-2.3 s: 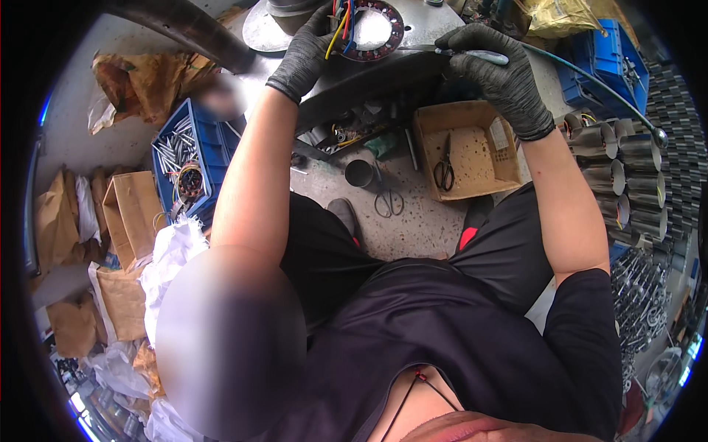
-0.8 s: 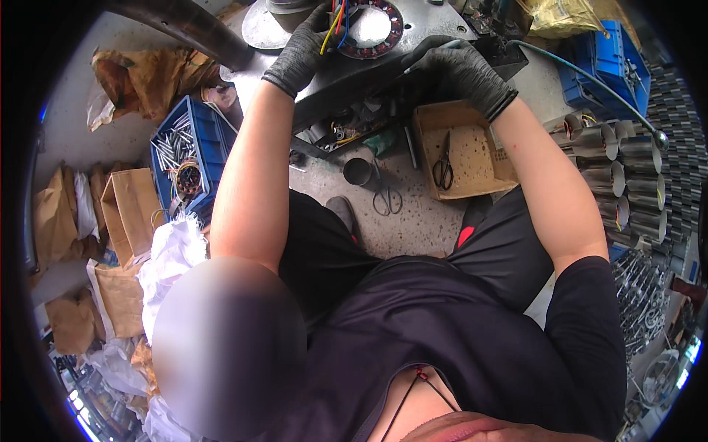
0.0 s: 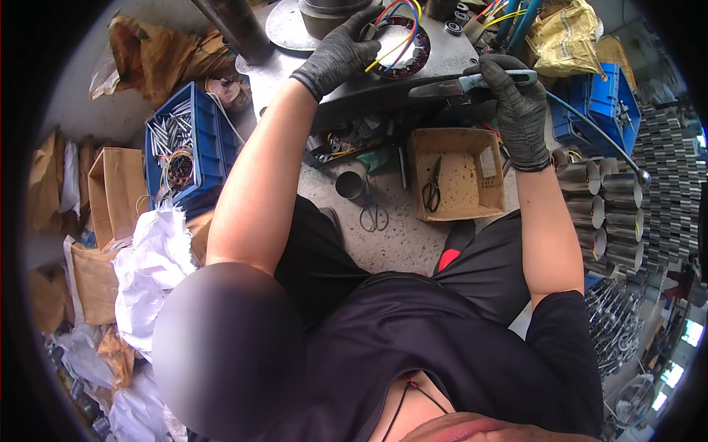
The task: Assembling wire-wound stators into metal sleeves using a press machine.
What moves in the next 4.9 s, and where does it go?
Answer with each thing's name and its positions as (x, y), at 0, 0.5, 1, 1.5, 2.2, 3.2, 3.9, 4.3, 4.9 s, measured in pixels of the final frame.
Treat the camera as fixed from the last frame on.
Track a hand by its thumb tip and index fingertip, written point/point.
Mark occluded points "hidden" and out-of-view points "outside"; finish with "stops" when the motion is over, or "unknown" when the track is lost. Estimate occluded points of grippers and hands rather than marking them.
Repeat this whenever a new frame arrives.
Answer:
wire-wound stator with colored leads: (396, 46) (413, 52) (410, 53) (416, 55) (414, 62) (416, 58) (423, 57) (420, 56) (417, 53)
utility knife with light blue handle: (473, 82) (473, 60) (448, 66) (508, 87) (436, 64) (473, 61) (452, 76) (451, 87) (451, 102)
left hand: (383, 49)/(378, 15) (406, 57)/(415, 14) (396, 68)/(417, 22) (419, 75)/(420, 24) (428, 82)/(423, 24) (405, 86)/(432, 45) (429, 79)/(424, 22) (425, 79)/(422, 21) (418, 73)/(420, 24)
right hand: (488, 67)/(480, 61) (444, 61)/(447, 50) (428, 62)/(443, 63) (520, 86)/(516, 66) (432, 67)/(433, 52) (461, 59)/(466, 59) (440, 78)/(448, 66) (438, 88)/(443, 75) (441, 101)/(445, 90)

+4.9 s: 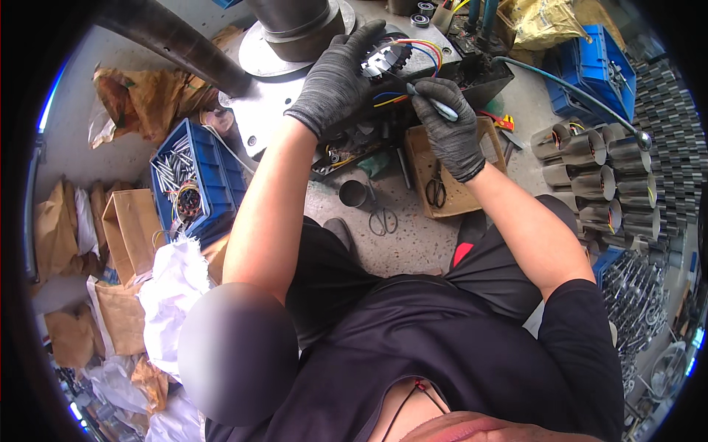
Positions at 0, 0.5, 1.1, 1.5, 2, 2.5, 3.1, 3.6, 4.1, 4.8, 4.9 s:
wire-wound stator with colored leads: (383, 57) (382, 55) (383, 54) (379, 55) (364, 66) (364, 66) (372, 68) (361, 64) (364, 59) stops
utility knife with light blue handle: (426, 99) (422, 93) (419, 88) (410, 84) (453, 94) (425, 66) (423, 69) (421, 71) (419, 83) stops
left hand: (388, 77)/(380, 27) (382, 73)/(375, 25) (399, 84)/(375, 27) (380, 75)/(371, 25) (345, 81)/(346, 29) (358, 79)/(350, 32) (361, 77)/(360, 27) (337, 67)/(344, 19) (339, 68)/(346, 20) (347, 65)/(350, 21) (347, 65)/(350, 21)
right hand: (416, 100)/(416, 89) (411, 95)/(413, 84) (410, 90)/(412, 79) (398, 83)/(399, 70) (447, 92)/(443, 82) (425, 63)/(427, 61) (406, 62)/(409, 60) (413, 78)/(409, 68) (416, 94)/(403, 78) (417, 91)/(406, 76) (417, 89)/(407, 75)

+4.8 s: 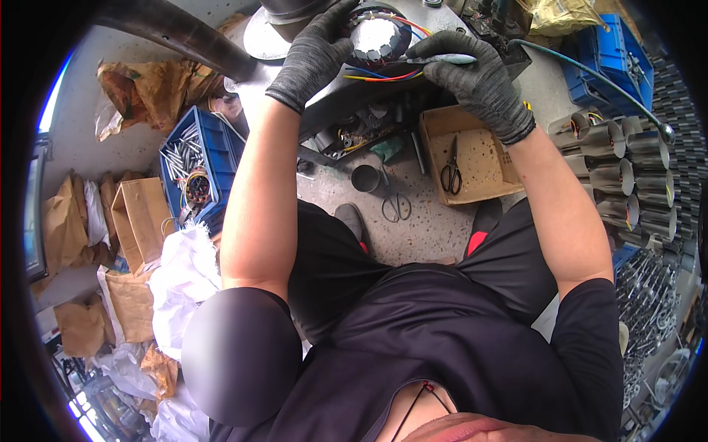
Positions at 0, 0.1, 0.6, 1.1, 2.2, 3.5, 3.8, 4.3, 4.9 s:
wire-wound stator with colored leads: (376, 36) (376, 36) (378, 37) (381, 38) (371, 34) (386, 39) stops
utility knife with light blue handle: (431, 59) (432, 58) (431, 57) (431, 57) (430, 83) (448, 65) (449, 55) (434, 72) (465, 47)
left hand: (354, 44)/outside (354, 44)/outside (362, 46)/(361, 3) (366, 49)/(367, 2) (344, 48)/(347, 5) (376, 49)/(377, 1) (378, 49)/outside (366, 40)/(385, 3) (381, 51)/outside
right hand: (429, 69)/(417, 53) (429, 67)/(418, 53) (432, 67)/(417, 54) (427, 64)/(419, 56) (432, 98)/(423, 77) (438, 66)/(436, 60) (444, 57)/(444, 50) (431, 80)/(425, 62) (474, 53)/(462, 39)

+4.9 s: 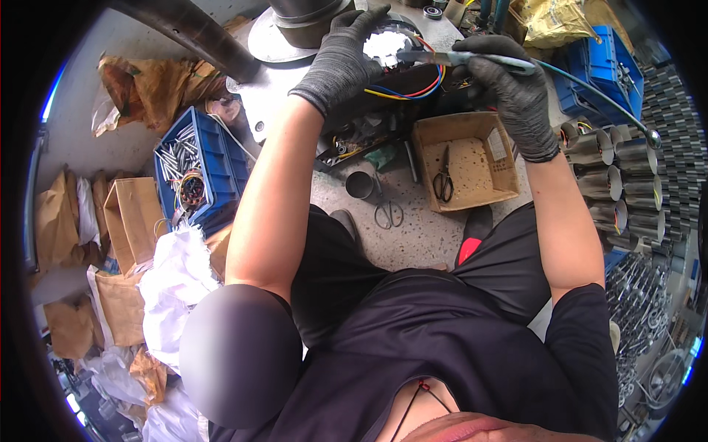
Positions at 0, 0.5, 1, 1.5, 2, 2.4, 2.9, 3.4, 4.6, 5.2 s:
wire-wound stator with colored leads: (388, 45) (357, 35) (377, 52) (366, 57) (367, 58) (364, 55) (369, 54) (380, 51) (376, 52) (382, 51)
utility knife with light blue handle: (465, 59) (507, 49) (437, 56) (395, 45) (400, 48) (404, 50) (410, 52) (431, 62) (412, 72) (434, 67)
left hand: (382, 60)/(381, 8) (354, 31)/(346, 14) (386, 77)/(393, 18) (385, 89)/(375, 18) (388, 86)/(380, 20) (378, 80)/(383, 17) (367, 77)/(365, 9) (362, 62)/(361, 24) (362, 70)/(366, 24) (362, 67)/(370, 21)
right hand: (473, 64)/(462, 51) (534, 54)/(520, 40) (432, 56)/(434, 52) (387, 46)/(389, 39) (392, 34)/(400, 36) (382, 42)/(390, 41) (413, 39)/(415, 37) (433, 56)/(429, 55) (411, 77)/(406, 67) (442, 71)/(430, 60)

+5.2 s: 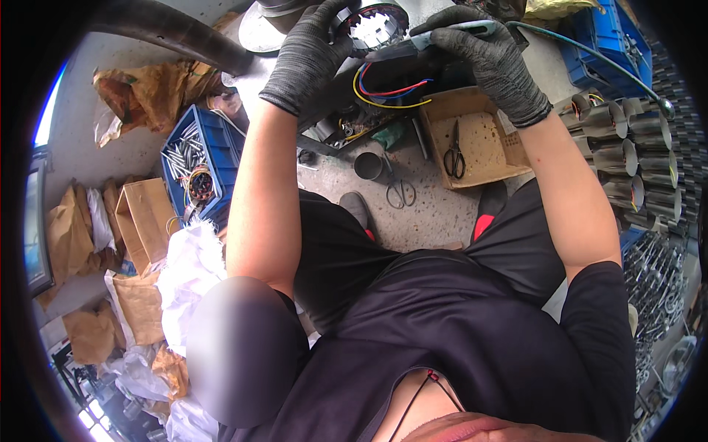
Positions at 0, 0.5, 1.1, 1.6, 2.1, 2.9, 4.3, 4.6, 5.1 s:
wire-wound stator with colored leads: (374, 28) (382, 24) (388, 18) (390, 16) (350, 14) outside (436, 16) (435, 18) (418, 25)
utility knife with light blue handle: (429, 39) (455, 38) (469, 38) (497, 29) (472, 13) hidden (382, 9) stops
left hand: (355, 46)/outside (386, 48)/outside (394, 38)/outside (398, 50)/outside (344, 43)/(332, 10) (280, 32)/outside (401, 34)/outside (394, 40)/(379, 0) (368, 20)/(366, 3)
right hand: (437, 42)/(424, 31) (460, 43)/(448, 31) (476, 40)/(466, 28) (510, 27)/(499, 18) (469, 19)/(466, 7) (388, 13)/outside outside outside outside

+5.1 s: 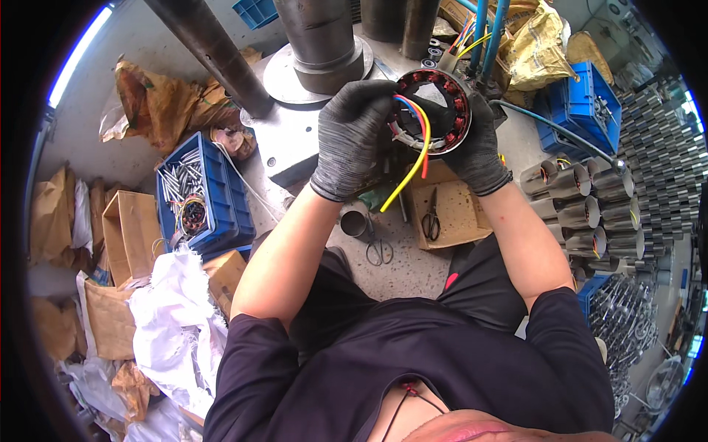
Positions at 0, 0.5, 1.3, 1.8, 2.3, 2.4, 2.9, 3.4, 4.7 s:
wire-wound stator with colored leads: (429, 112) (417, 127) (430, 100) outside outside outside outside outside hidden
left hand: (394, 103)/(394, 87) (404, 114)/(382, 90) (449, 155)/(417, 103) (397, 27)/(362, 1) outside outside outside outside (250, 306)/(239, 294)
right hand: (473, 89)/(429, 76) (456, 120)/(414, 94) (481, 77)/(422, 74) (456, 80)/(406, 62) (398, 151)/(377, 124) (390, 166)/(363, 141) (375, 191)/(357, 164) (379, 201)/(370, 170) (492, 249)/(447, 196)

